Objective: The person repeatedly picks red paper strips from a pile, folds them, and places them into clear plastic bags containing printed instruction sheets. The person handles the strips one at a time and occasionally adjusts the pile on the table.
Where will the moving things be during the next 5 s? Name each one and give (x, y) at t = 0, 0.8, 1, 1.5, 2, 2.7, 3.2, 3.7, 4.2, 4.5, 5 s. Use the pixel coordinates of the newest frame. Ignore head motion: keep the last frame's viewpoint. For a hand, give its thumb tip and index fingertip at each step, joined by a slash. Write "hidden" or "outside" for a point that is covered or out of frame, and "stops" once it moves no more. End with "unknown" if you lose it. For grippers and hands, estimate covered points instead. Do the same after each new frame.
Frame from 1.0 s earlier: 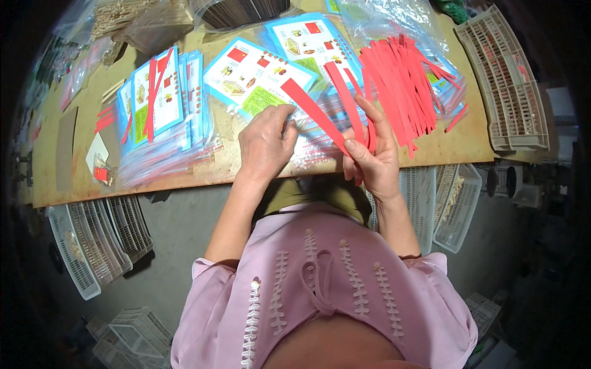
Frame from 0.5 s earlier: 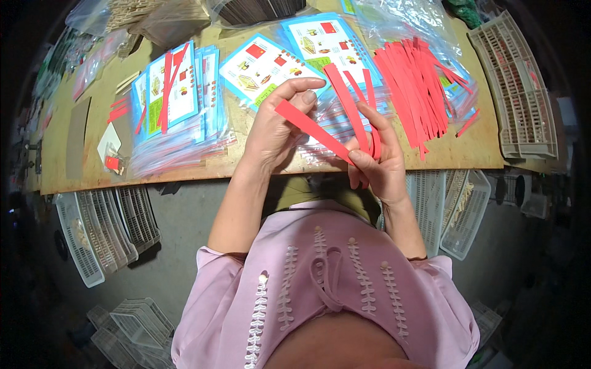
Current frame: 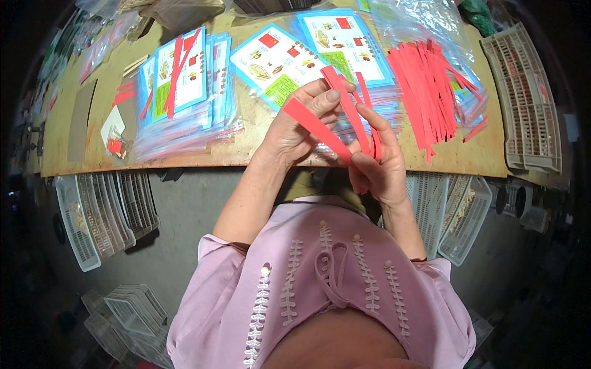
small bunch of red paper strips: (356, 125) (357, 126) (358, 125) (353, 126) (355, 124) (372, 125) (418, 146) (405, 139) (379, 126) (379, 122) (360, 118)
single red paper strip: (319, 130) (334, 120) (334, 120) (342, 117) (319, 131) (335, 111) (371, 69) (393, 67) stops
left hand: (335, 89)/(349, 87) (331, 87)/(343, 86) (333, 89)/(345, 87) (330, 89)/(343, 89) (335, 95)/(335, 93) (345, 109)/(347, 110) (383, 61)/(376, 66) (403, 145)/(409, 122) (392, 129)/(389, 125) (381, 123)/(385, 123) (361, 99)/(365, 86)
right hand: (352, 154)/(358, 108) (356, 151)/(356, 107) (357, 152)/(355, 108) (360, 148)/(353, 109) (348, 144)/(351, 119) (368, 133)/(365, 126) (422, 144)/(419, 139) (417, 151)/(407, 143) (378, 148)/(374, 136) (372, 150)/(372, 127) (370, 142)/(370, 127)

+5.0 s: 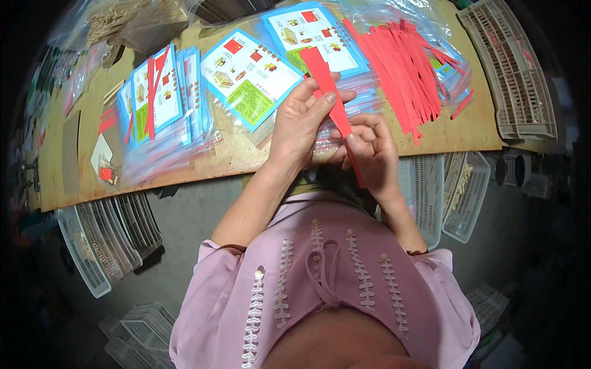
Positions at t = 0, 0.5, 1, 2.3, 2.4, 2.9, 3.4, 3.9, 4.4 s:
small bunch of red paper strips: (338, 111) (365, 133) (350, 137) (323, 148) (316, 134) (283, 110) (171, 22) (145, 107) (145, 107)
clear plastic bag with instruction sheet: (249, 79) (249, 79) (249, 79) (249, 84) (251, 86) (248, 83) (186, 28) (163, 94) (163, 94)
left hand: (332, 92)/(335, 78) (318, 123)/(313, 94) (268, 120)/(264, 116) (274, 114)/(276, 103) (280, 116)/(283, 105) (264, 103)/(266, 93) (148, 28)/(155, 23) (91, 115)/(93, 96) (168, 121)/(165, 116)
right hand: (348, 135)/(347, 119) (364, 131)/(357, 119) (346, 140)/(337, 116) (330, 148)/(302, 130) (321, 136)/(299, 119) (334, 143)/(320, 112) (334, 142)/(318, 131) (332, 149)/(317, 144) (402, 88)/(419, 83)

